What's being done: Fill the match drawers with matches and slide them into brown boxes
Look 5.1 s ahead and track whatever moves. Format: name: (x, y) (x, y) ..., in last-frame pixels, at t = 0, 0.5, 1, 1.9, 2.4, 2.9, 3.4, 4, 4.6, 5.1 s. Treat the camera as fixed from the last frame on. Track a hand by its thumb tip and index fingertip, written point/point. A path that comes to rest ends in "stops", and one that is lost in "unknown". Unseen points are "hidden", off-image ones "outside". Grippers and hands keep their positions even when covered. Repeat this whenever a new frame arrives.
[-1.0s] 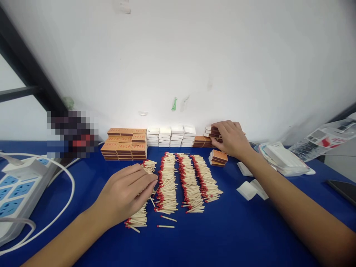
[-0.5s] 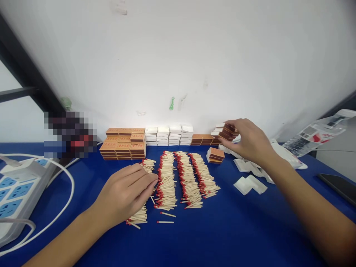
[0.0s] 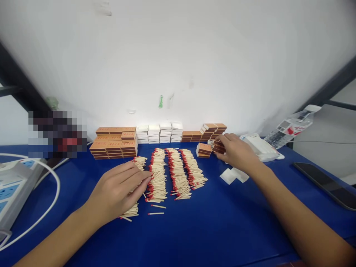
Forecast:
brown matchbox sleeve: (205, 148) (205, 148) (194, 147) (163, 177) (163, 180) (175, 168) (189, 147) (177, 128) (123, 138) (108, 142)
white matchbox drawer: (198, 147) (198, 147) (187, 147) (153, 179) (150, 186) (152, 173) (152, 176) (155, 182) (158, 195) (157, 192)
bunch of red-tipped matches: hidden hidden hidden hidden (150, 185) (151, 173) (152, 176) (155, 182) (159, 195) (157, 191)
left hand: (146, 179)/(152, 178) (147, 180)/(153, 179) (151, 181)/(156, 172) (157, 185)/(159, 168) (159, 186)/(160, 172) (154, 182)/(149, 166) (155, 185)/(152, 170) (159, 192)/(154, 177) (163, 206)/(160, 187) (161, 201)/(159, 185)
right hand: (217, 152)/(216, 145) (212, 152)/(212, 142) (193, 156)/(192, 145) (167, 180)/(174, 176) (165, 186)/(166, 181) (178, 163)/(182, 172) (192, 146)/(196, 146) (178, 125)/(184, 133) (118, 135)/(129, 142) (108, 134)/(116, 135)

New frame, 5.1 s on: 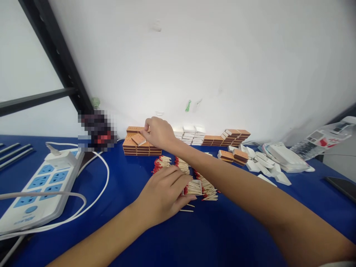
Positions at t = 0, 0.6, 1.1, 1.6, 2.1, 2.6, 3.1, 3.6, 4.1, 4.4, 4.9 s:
white matchbox drawer: (193, 188) (190, 187) (189, 185) (185, 174) (185, 176) (180, 165) (191, 166) (217, 153) (199, 151) (191, 153) (191, 155)
bunch of red-tipped matches: (193, 187) (191, 186) (190, 185) (183, 173) (185, 176) (179, 164) (185, 166) (211, 154) (192, 153) (186, 156) (186, 162)
left hand: (197, 197)/(194, 181) (196, 195)/(193, 182) (193, 193)/(191, 179) (188, 180)/(183, 167) (189, 184)/(185, 171) (182, 173)/(179, 159) (187, 175)/(185, 157) (185, 171)/(187, 159) (182, 169)/(186, 164) (176, 164)/(181, 161) (174, 161)/(178, 159)
right hand: (141, 131)/(146, 133) (141, 137)/(143, 136) (147, 131)/(148, 131) (162, 138)/(163, 138) (159, 138)/(158, 133) (181, 152)/(184, 161) (189, 159)/(193, 171) (218, 151)/(217, 158) (197, 149)/(198, 157) (191, 152)/(190, 157) (193, 159)/(188, 159)

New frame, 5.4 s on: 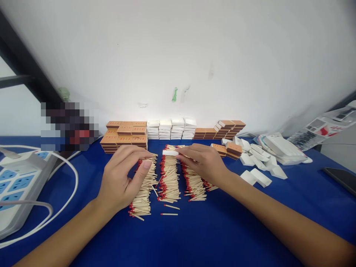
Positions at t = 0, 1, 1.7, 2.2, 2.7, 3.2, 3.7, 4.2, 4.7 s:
white matchbox drawer: (170, 153) (169, 158) (163, 159) (164, 120) (163, 123) (164, 120) stops
brown matchbox sleeve: (220, 148) (220, 148) (220, 148) (220, 148) (220, 148) (220, 148) (208, 145) (171, 167) (171, 167)
white matchbox drawer: hidden hidden hidden hidden hidden (211, 147) (201, 144) (161, 170) (159, 170)
left hand: (147, 161)/(153, 158) (154, 165)/(160, 158) (153, 164)/(157, 166) (150, 163)/(154, 152) (151, 166)/(156, 156) (156, 170)/(160, 161) (164, 174)/(167, 160) (169, 178)/(167, 160) (169, 177)/(165, 157)
right hand: (178, 156)/(173, 153) (177, 154)/(175, 161) (169, 167)/(167, 167) (169, 122)/(167, 125) (170, 122)/(168, 125) (214, 137)/(215, 138) (207, 153)/(205, 145) (179, 175)/(179, 161) (179, 170)/(183, 172)

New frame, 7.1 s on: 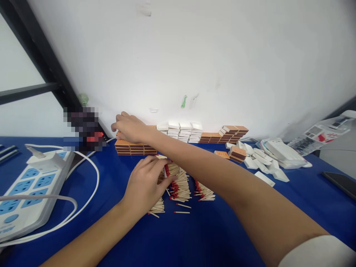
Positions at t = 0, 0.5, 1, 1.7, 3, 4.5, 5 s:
white matchbox drawer: (172, 170) (172, 169) (172, 165) (199, 155) (206, 156) (161, 119) (165, 123)
bunch of red-tipped matches: (172, 170) (172, 169) (172, 164) (199, 156) (204, 162) hidden hidden
left hand: (173, 175)/(170, 164) (173, 175)/(170, 163) (177, 173)/(172, 159) (182, 179)/(181, 165) (179, 176)/(184, 167) (160, 122)/(158, 123) (163, 123)/(161, 126)
right hand: (119, 133)/(115, 132) (116, 135)/(117, 129) (168, 144)/(175, 153) (204, 157)/(206, 166) (212, 159)/(207, 156) (203, 176)/(200, 182) (207, 171)/(204, 178)

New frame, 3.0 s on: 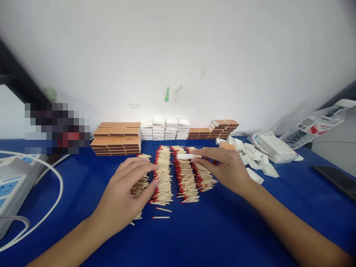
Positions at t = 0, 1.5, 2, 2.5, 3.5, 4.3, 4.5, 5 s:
white matchbox drawer: (187, 156) (139, 116) (146, 121) stops
brown matchbox sleeve: (210, 152) (210, 152) (210, 152) (210, 152) (210, 151) (208, 145) (187, 158) (171, 179)
left hand: (155, 181)/(160, 170) (137, 120)/(136, 121) (144, 121)/(143, 124) (144, 122)/(146, 122) (150, 134)/(157, 129) (151, 175)/(160, 167) (159, 178)/(163, 158) (166, 187)/(169, 168)
right hand: (194, 159)/(189, 155) (181, 180)/(179, 185) (186, 173)/(185, 180) (185, 174)/(185, 180) (207, 153)/(203, 148) (210, 148)/(207, 143) (194, 163)/(185, 150) (178, 189)/(171, 166)

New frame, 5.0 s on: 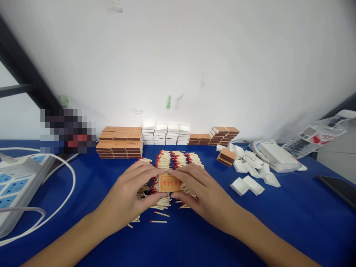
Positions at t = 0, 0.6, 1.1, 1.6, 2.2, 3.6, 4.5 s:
brown matchbox sleeve: (170, 183) (172, 178) (172, 178) (171, 179) (195, 149) (130, 142) (132, 141)
white matchbox drawer: hidden (158, 181) (158, 178) (158, 180) (162, 177) (170, 207) (168, 185)
bunch of red-tipped matches: hidden hidden hidden (158, 180) (163, 176) (175, 204) (169, 183)
left hand: (165, 191)/(168, 172) (166, 188)/(164, 168) (163, 182)/(163, 171) (165, 187)/(163, 169) (163, 188)/(161, 171) (170, 222)/(173, 197) (168, 194)/(168, 174)
right hand: (176, 193)/(170, 171) (177, 180)/(179, 185) (185, 182)/(180, 179) (180, 177)/(182, 185) (200, 148)/(201, 157) (130, 151)/(135, 139) (171, 181)/(174, 189)

